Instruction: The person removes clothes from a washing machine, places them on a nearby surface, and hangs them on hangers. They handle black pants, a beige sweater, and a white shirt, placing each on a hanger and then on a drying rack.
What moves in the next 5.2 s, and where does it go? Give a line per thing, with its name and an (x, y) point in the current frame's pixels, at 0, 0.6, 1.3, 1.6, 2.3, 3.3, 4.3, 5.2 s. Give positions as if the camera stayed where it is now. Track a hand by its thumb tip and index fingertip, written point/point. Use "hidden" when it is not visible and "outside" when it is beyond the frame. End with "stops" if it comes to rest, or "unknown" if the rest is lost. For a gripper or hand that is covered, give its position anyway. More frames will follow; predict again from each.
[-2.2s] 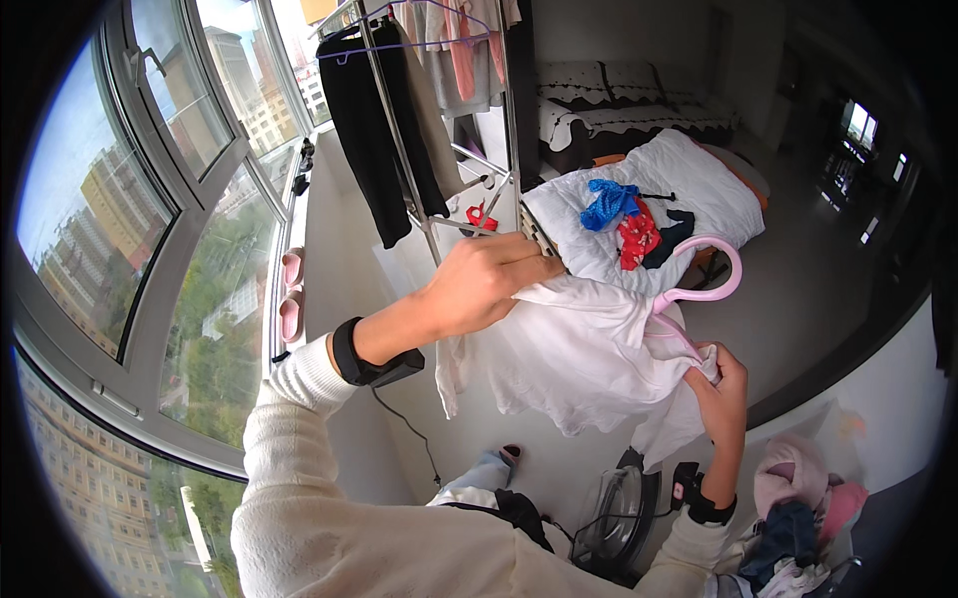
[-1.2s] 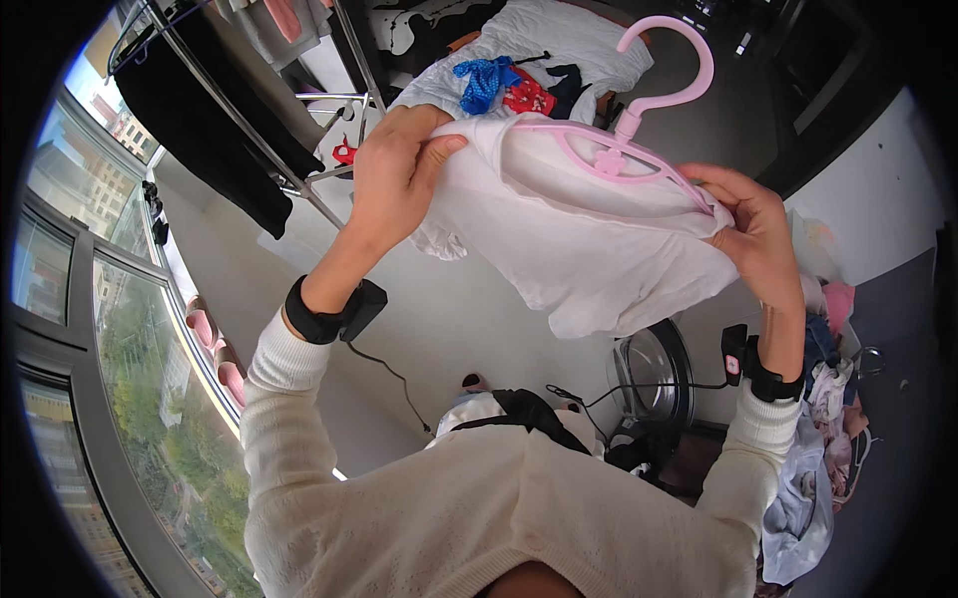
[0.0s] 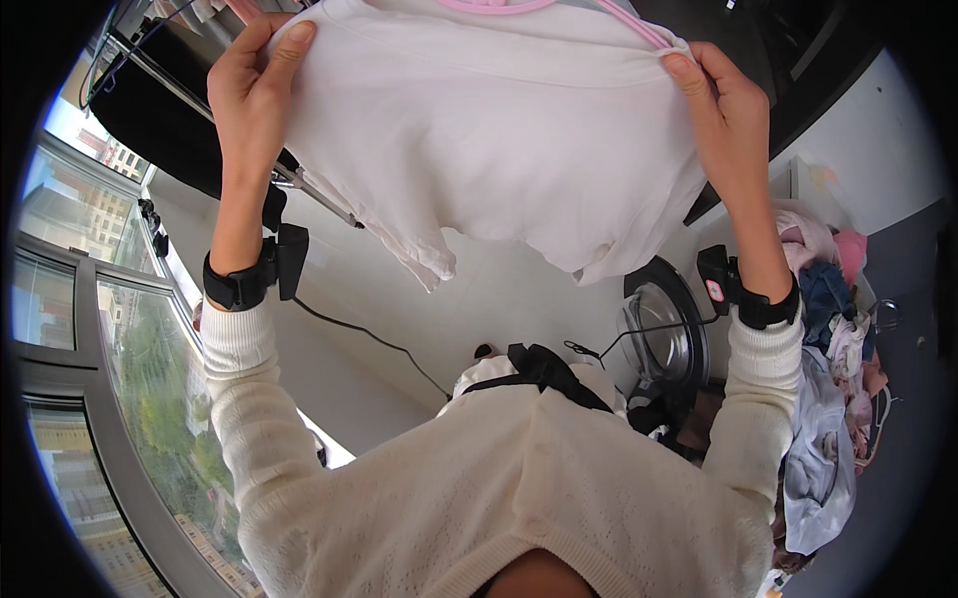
white long-sleeved shirt: (494, 135) (470, 140) (464, 105) (431, 147) (203, 235) (128, 196) hidden hidden
pink plastic hanger: (501, 6) outside outside (496, 6) (191, 192) (90, 162) hidden hidden
left hand: (307, 27)/(303, 26) (299, 30)/(288, 18) (298, 74)/(305, 82) (251, 109)/(248, 93) (222, 212)/(224, 214) (96, 175)/(99, 172) (126, 77)/(130, 71) (146, 138)/(143, 128)
right hand: (658, 62)/(669, 53) (629, 2)/(638, 15) (703, 36)/(714, 38) (585, 49)/(600, 38) (234, 260)/(221, 217) (208, 68)/(208, 67) (233, 82)/(239, 84) (319, 173)/(324, 170)

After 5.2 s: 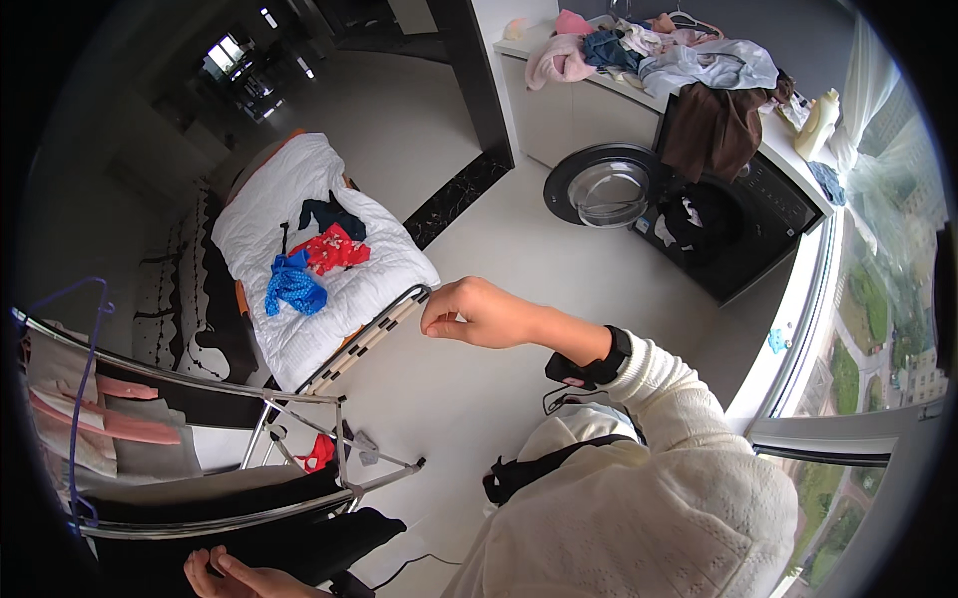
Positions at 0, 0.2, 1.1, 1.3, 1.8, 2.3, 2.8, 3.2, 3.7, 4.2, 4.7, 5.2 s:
white mesh laundry bag: (707, 67) (707, 67) (707, 67) (707, 67) (702, 66) (642, 33) (635, 67) (616, 43) (580, 71) (627, 37) outside outside
cream sweater: hidden hidden hidden hidden hidden hidden (605, 54) hidden hidden hidden (543, 55) (577, 52)
left hand: (222, 557)/(202, 558) (272, 419)/(259, 406) (580, 94)/(581, 94) (616, 89)/(618, 89) (658, 74)/(658, 72) (619, 31)/(613, 32) (598, 68)/(600, 71) unknown
right hand: (434, 332)/(430, 330) (530, 265)/(527, 265) (726, 111)/(733, 104) (738, 76)/(757, 60) (733, 33)/(740, 33) (683, 14)/(674, 4) (641, 29)/(624, 24) (669, 27)/(665, 35) (660, 29)/(653, 30) outside (568, 66)/(559, 48) (618, 9)/(610, 17)

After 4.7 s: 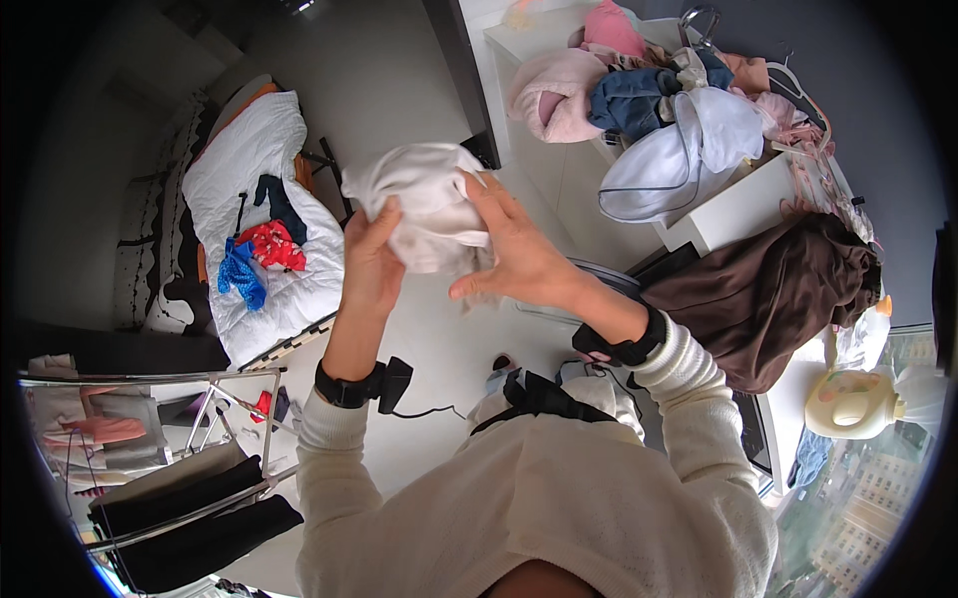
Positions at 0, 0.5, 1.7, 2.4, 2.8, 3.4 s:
cream sweater: (422, 206) (500, 198) (307, 268) (373, 227) (487, 211) (453, 218)
left hand: (384, 208)/(396, 187) (321, 160)/(332, 159) (180, 232)/(186, 244) (241, 218)/(247, 217) (424, 223)/(413, 204) (379, 197)/(326, 165)
right hand: (458, 250)/(466, 183) (647, 112)/(627, 108) (391, 230)/(401, 155) (444, 140)/(447, 119) (485, 152)/(487, 126) (544, 167)/(541, 163)

